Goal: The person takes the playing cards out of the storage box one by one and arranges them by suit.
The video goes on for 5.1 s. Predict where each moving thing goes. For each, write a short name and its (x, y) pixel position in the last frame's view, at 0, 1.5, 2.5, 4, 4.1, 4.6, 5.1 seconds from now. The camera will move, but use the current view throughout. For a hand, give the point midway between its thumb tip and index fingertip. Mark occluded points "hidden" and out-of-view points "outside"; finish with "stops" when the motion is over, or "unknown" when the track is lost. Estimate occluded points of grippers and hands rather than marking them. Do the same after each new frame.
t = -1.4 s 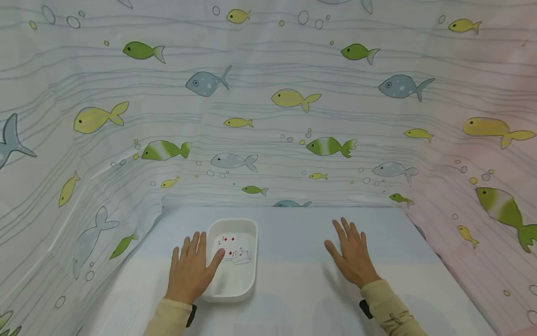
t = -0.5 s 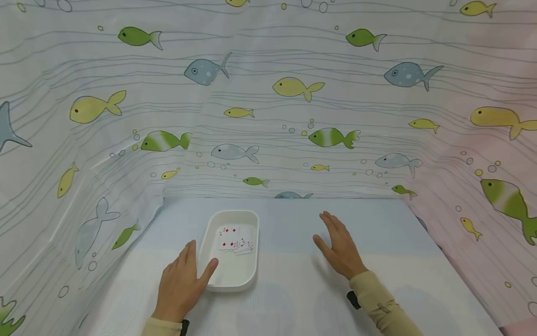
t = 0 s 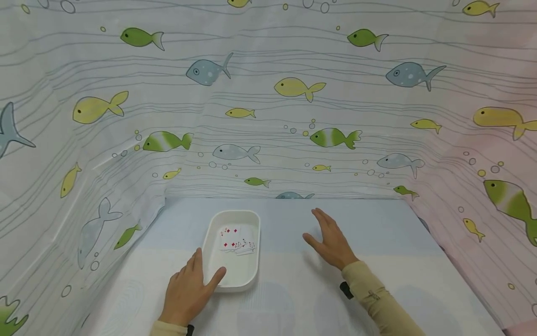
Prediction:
left hand: (204, 260) (207, 271) stops
right hand: (304, 223) (242, 212) (224, 232) (224, 236) stops

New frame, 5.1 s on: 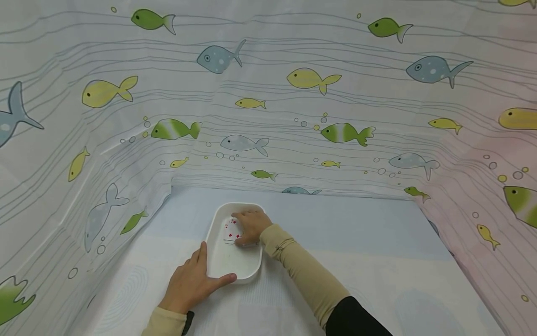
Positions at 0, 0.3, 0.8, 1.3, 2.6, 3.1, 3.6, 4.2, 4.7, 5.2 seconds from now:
four of diamonds playing card: (234, 230) (234, 230) (234, 230) (234, 229) (268, 218) (281, 229) (281, 241) (282, 243) stops
right hand: (228, 229) (228, 229) (228, 229) (227, 228) (259, 217) (272, 229) (272, 242) (272, 243) (266, 223) (251, 215)

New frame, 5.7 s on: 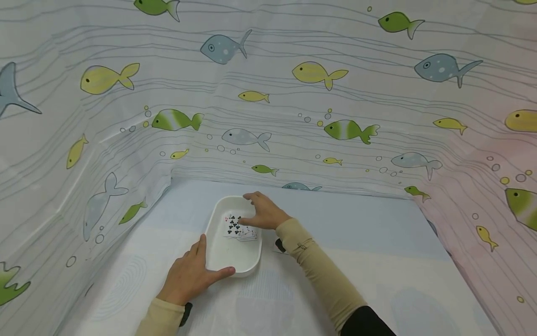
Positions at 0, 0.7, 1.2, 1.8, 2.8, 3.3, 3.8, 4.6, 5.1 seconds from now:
ten of clubs playing card: (235, 225) (234, 224) (235, 224) (234, 225) (233, 224) (233, 219) (238, 218) (257, 217) (274, 220)
right hand: (235, 210) (226, 222) (228, 225) (228, 225) (227, 222) (227, 218) (229, 217) (249, 217) (268, 221)

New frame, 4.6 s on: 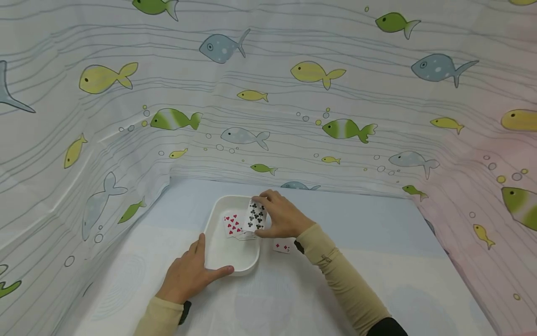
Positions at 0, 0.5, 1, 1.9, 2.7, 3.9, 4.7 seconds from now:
ten of clubs playing card: (256, 216) (274, 219) (296, 229) (305, 240) stops
right hand: (248, 216) (267, 220) (288, 229) (299, 241) (298, 242) (262, 211) (238, 207)

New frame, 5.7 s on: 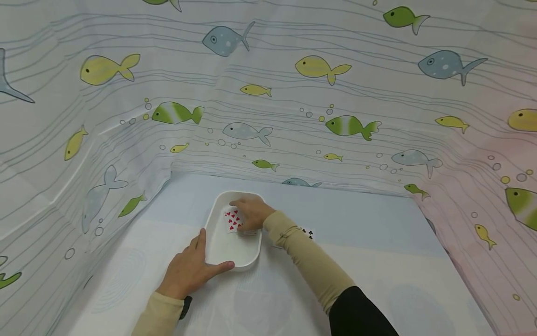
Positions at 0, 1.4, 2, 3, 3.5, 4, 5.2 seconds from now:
nine of hearts playing card: (233, 220) (234, 220) (233, 219) (236, 220) (242, 219) (258, 216) (308, 233)
right hand: (227, 218) (228, 220) (227, 219) (230, 220) (236, 219) (253, 217) (305, 234)

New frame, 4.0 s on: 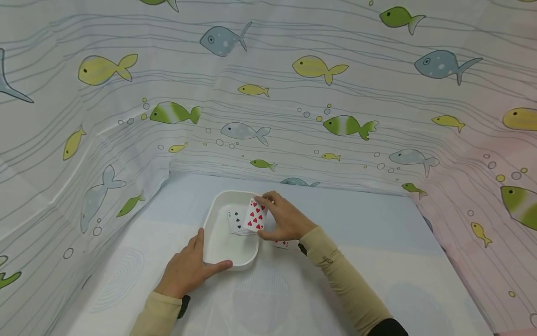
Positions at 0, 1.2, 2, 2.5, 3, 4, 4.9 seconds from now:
nine of hearts playing card: (256, 216) (306, 232) (325, 240) (326, 241) (326, 241) hidden (327, 239)
right hand: (251, 216) (303, 233) (322, 242) (321, 243) (322, 243) (290, 219) (249, 209)

